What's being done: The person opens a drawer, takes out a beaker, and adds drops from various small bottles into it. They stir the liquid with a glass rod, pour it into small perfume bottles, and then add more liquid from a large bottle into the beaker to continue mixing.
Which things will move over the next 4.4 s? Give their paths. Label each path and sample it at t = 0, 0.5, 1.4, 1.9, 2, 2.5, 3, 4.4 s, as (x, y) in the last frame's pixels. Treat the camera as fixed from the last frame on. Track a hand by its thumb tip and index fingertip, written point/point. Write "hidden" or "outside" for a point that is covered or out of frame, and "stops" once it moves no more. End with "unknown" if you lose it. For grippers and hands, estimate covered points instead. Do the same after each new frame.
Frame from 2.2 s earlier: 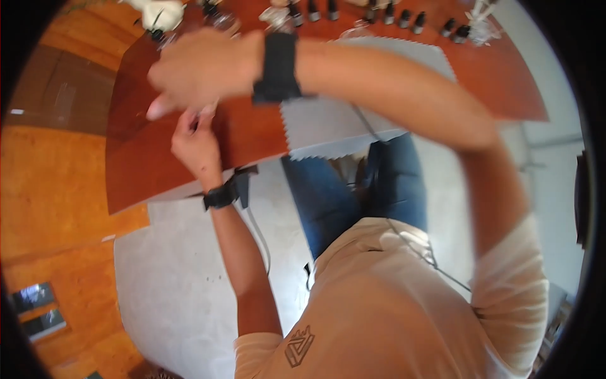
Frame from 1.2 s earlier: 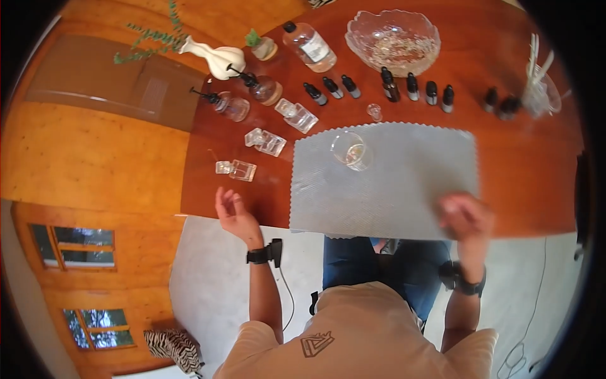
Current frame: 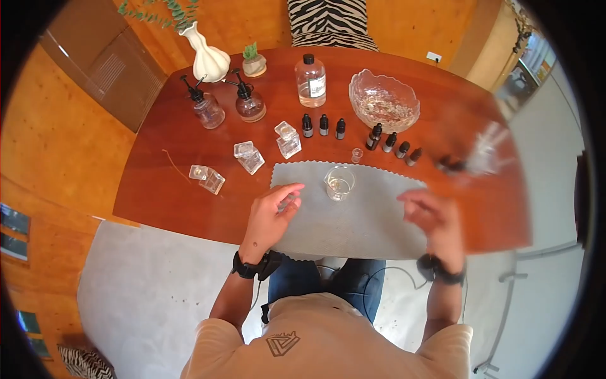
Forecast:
small amber oil bottle: (340, 133) (340, 133) (339, 133) (336, 123) (334, 158) (332, 230) (339, 238) (347, 228)
black dropper cap with glass pipette: (341, 123) (341, 123) (341, 124) (345, 112) (347, 146) (344, 224) (353, 239) (373, 221)
left hand: (298, 202)/(301, 187) (298, 210)/(301, 198) (295, 208)/(298, 198) (293, 205)/(295, 193) (290, 204)/(291, 190) (342, 235)/(338, 216) (355, 245)/(358, 234) (348, 241)/(355, 229)
right hand: (405, 205)/(401, 201) (356, 132)/(354, 126) (341, 124)/(342, 114) (341, 119)/(342, 116) (339, 152)/(339, 148) (341, 231)/(339, 219) (359, 242)/(352, 234) (370, 228)/(362, 215)

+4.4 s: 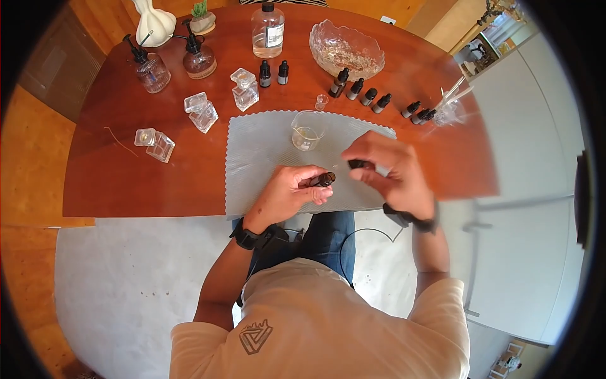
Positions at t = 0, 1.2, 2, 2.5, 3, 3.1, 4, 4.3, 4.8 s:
black dropper cap with glass pipette: (358, 164) (326, 107) (330, 111) (369, 136) (340, 169) (335, 169) (335, 170) (333, 171) (326, 171)
right hand: (356, 172)/(348, 156) (323, 111)/(325, 98) (330, 109)/(334, 98) (364, 135)/(359, 133) (335, 175)/(334, 165) (330, 176)/(330, 169) (329, 176)/(335, 168) (325, 180)/(334, 167) (332, 182)/(337, 166)

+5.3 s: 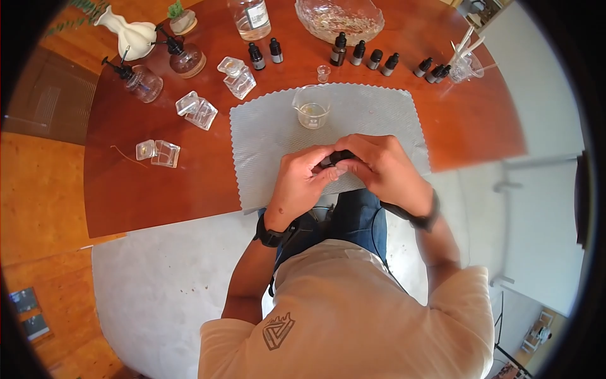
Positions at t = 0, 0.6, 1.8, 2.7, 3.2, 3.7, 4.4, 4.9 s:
small amber oil bottle: (324, 164) (327, 168) (319, 173) (328, 165) (341, 202) (350, 232) (347, 252) (347, 252)
black dropper cap with glass pipette: (340, 155) (339, 158) (332, 167) (345, 163) (363, 195) (373, 225) (367, 252) (367, 252)
left hand: (341, 169)/(341, 148) (335, 172)/(335, 150) (342, 176)/(341, 163) (344, 174)/(342, 155) (354, 216)/(361, 199) (360, 253)/(376, 231) (349, 273)/(371, 261) (348, 273)/(368, 262)
right hand: (342, 163)/(341, 152) (334, 163)/(341, 155) (355, 174)/(331, 164) (347, 172)/(338, 156) (365, 219)/(348, 184) (373, 248)/(367, 237) (369, 279)/(359, 260) (367, 261)/(363, 257)

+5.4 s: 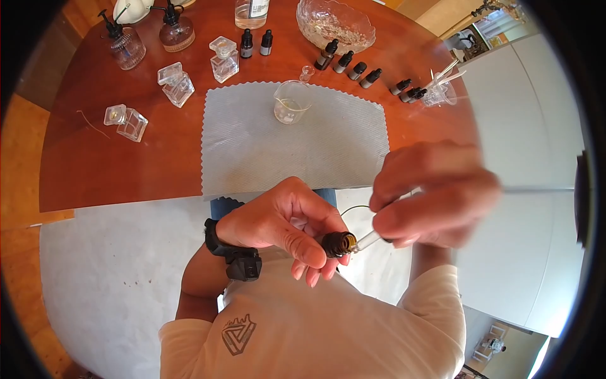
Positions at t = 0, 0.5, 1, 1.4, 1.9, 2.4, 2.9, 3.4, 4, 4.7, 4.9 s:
small amber oil bottle: (334, 244) (337, 237) (332, 221) (329, 213) (328, 206) (329, 206) (314, 195) (296, 175) (293, 41) (289, 50) (289, 50)
black dropper cap with glass pipette: (387, 230) (384, 222) (356, 220) (359, 211) (358, 203) (356, 208) (340, 193) (314, 163) (297, 26) (293, 39) (293, 39)
left hand: (320, 263)/(342, 253) (326, 262)/(345, 246) (345, 244)/(353, 220) (348, 237)/(352, 203) (351, 230)/(349, 196) (349, 232)/(348, 201) (335, 217)/(332, 187) (313, 185)/(307, 161) (244, 134)/(236, 106) (239, 140)/(236, 114) (240, 140)/(239, 116)
right hand: (374, 252)/(374, 229) (382, 242)/(377, 210) (351, 256)/(360, 206) (348, 254)/(367, 200) (354, 245)/(368, 181) (351, 241)/(363, 194) (341, 220)/(345, 190) (312, 174)/(307, 161) (299, 31)/(293, 26) (286, 26)/(278, 22) (269, 40)/(264, 38)

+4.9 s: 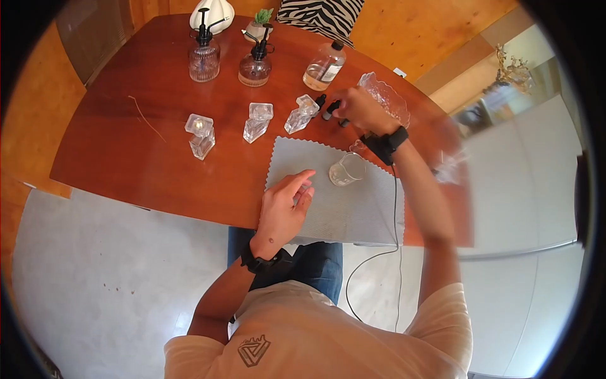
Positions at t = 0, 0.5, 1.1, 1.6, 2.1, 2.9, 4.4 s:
small amber oil bottle: (328, 115) (338, 139) (333, 205) (340, 233) (341, 222) (336, 205) (337, 202)
black dropper cap with glass pipette: (335, 105) (357, 128) (354, 199) (367, 230) (368, 219) (394, 169) (375, 158)
left hand: (310, 192)/(314, 171) (317, 188)/(312, 164) (344, 210)/(339, 195) (360, 237)/(360, 234) (358, 230)/(355, 230) (347, 214)/(342, 221) (345, 212)/(341, 219)
right hand: (338, 110)/(334, 107) (356, 135)/(354, 131) (358, 209)/(358, 199) (374, 236)/(375, 226) (376, 231)/(378, 219) (390, 180)/(389, 171) (389, 152)/(369, 151)

